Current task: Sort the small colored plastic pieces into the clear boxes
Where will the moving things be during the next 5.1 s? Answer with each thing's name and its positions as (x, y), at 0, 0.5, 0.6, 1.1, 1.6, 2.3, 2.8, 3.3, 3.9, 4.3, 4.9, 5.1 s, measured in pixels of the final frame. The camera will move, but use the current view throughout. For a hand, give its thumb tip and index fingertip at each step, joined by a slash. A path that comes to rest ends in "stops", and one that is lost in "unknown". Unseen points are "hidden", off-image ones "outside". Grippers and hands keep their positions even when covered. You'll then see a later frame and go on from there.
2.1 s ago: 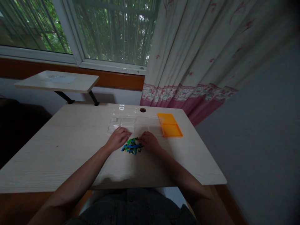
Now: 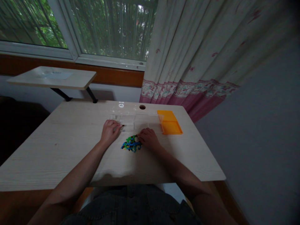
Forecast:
small dark plastic peg: hidden hidden hidden (140, 137) (140, 137) (140, 135) (135, 136) (131, 134) (120, 125) (121, 126) (122, 127) (123, 128)
left hand: (121, 126)/(121, 126) (122, 127)/(122, 126) (122, 127)/(121, 127) (122, 128)/(120, 127) (121, 128)/(121, 127) (122, 128)/(125, 124) (134, 139)/(137, 134) (129, 135)/(130, 133) (120, 126)/(120, 126) (120, 126)/(120, 125) (122, 128)/(121, 127) (122, 128)/(122, 127)
right hand: (139, 138)/(138, 136) (137, 137)/(136, 137) (138, 137)/(136, 137) (141, 133)/(140, 133) (142, 133)/(141, 132) (142, 135)/(140, 135) (136, 137)/(135, 138) (137, 135)/(135, 137) stops

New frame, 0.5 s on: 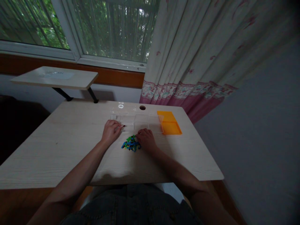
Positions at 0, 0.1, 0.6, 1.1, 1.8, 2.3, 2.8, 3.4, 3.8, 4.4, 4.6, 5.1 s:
small dark plastic peg: hidden hidden (140, 137) (140, 137) (140, 135) (135, 136) (132, 134) (121, 125) (121, 125) (123, 127) stops
left hand: (122, 127)/(122, 126) (122, 126)/(122, 127) (122, 128)/(121, 127) (121, 127)/(121, 127) (123, 128)/(126, 124) (134, 139)/(137, 134) (130, 135)/(131, 133) (121, 126)/(120, 126) (121, 126)/(121, 125) stops
right hand: (137, 137)/(136, 137) (138, 137)/(136, 137) (141, 133)/(140, 133) (142, 133)/(141, 132) (142, 135)/(140, 135) (136, 136)/(135, 138) (137, 135)/(135, 137) (139, 137)/(139, 137) stops

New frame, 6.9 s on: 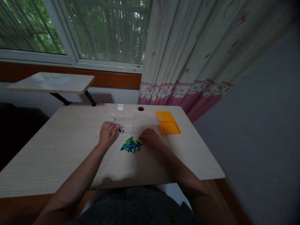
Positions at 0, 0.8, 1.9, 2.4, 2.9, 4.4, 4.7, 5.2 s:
small dark plastic peg: hidden (139, 139) (138, 136) (134, 137) (133, 137) (120, 128) stops
small dark plastic peg: hidden hidden hidden hidden hidden hidden (135, 139) (138, 134)
left hand: (118, 127)/(119, 128) (120, 128)/(120, 128) (124, 131)/(126, 129) (132, 141)/(135, 136) (131, 141)/(134, 137) (118, 127)/(119, 128) stops
right hand: (141, 139)/(140, 138) (140, 140)/(140, 139) (138, 136)/(138, 137) (135, 138)/(135, 139) (135, 139)/(134, 140) (136, 143)/(136, 143) (136, 140)/(136, 140) (139, 135)/(139, 135)

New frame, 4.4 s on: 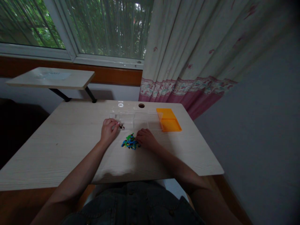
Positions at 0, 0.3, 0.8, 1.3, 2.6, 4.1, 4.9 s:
small dark plastic peg: hidden (136, 136) (139, 131) (138, 131) (135, 134) (134, 133) hidden
left hand: (119, 124)/(120, 125) (120, 124)/(120, 125) (121, 125)/(121, 124) (120, 125)/(121, 124) (132, 137)/(135, 134) (132, 136)/(135, 133) (126, 129)/(128, 128)
right hand: (136, 140)/(136, 140) (137, 137)/(136, 137) (139, 132)/(139, 132) (139, 132)/(139, 132) (136, 135)/(136, 137) (135, 134)/(135, 137) (135, 140)/(134, 138)

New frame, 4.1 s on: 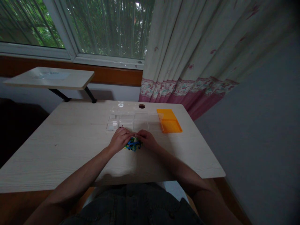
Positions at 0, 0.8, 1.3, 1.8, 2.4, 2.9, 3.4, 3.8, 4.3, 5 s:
left hand: (132, 137)/(135, 135) (126, 130)/(128, 128) (126, 130)/(128, 128) (124, 128)/(124, 126) (123, 128)/(124, 126) (124, 128)/(125, 127) (124, 129)/(125, 127) (123, 128)/(125, 126) (133, 138)/(136, 133) (132, 138)/(134, 135)

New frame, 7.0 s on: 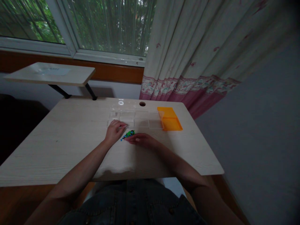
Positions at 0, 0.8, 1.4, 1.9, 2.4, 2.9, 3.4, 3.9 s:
left hand: (126, 126)/(126, 126) (127, 127)/(126, 126) (125, 125)/(124, 125) (123, 125)/(124, 124) (124, 125)/(125, 124) (132, 135)/(135, 131) (133, 135)/(133, 133) (134, 125)/(133, 125)
right hand: (136, 140)/(130, 138) (137, 137)/(134, 134) (138, 135)/(136, 134) (139, 134)/(137, 133) (139, 134)/(137, 133) (137, 134)/(135, 134) (136, 134)/(134, 135) (137, 131)/(135, 132)

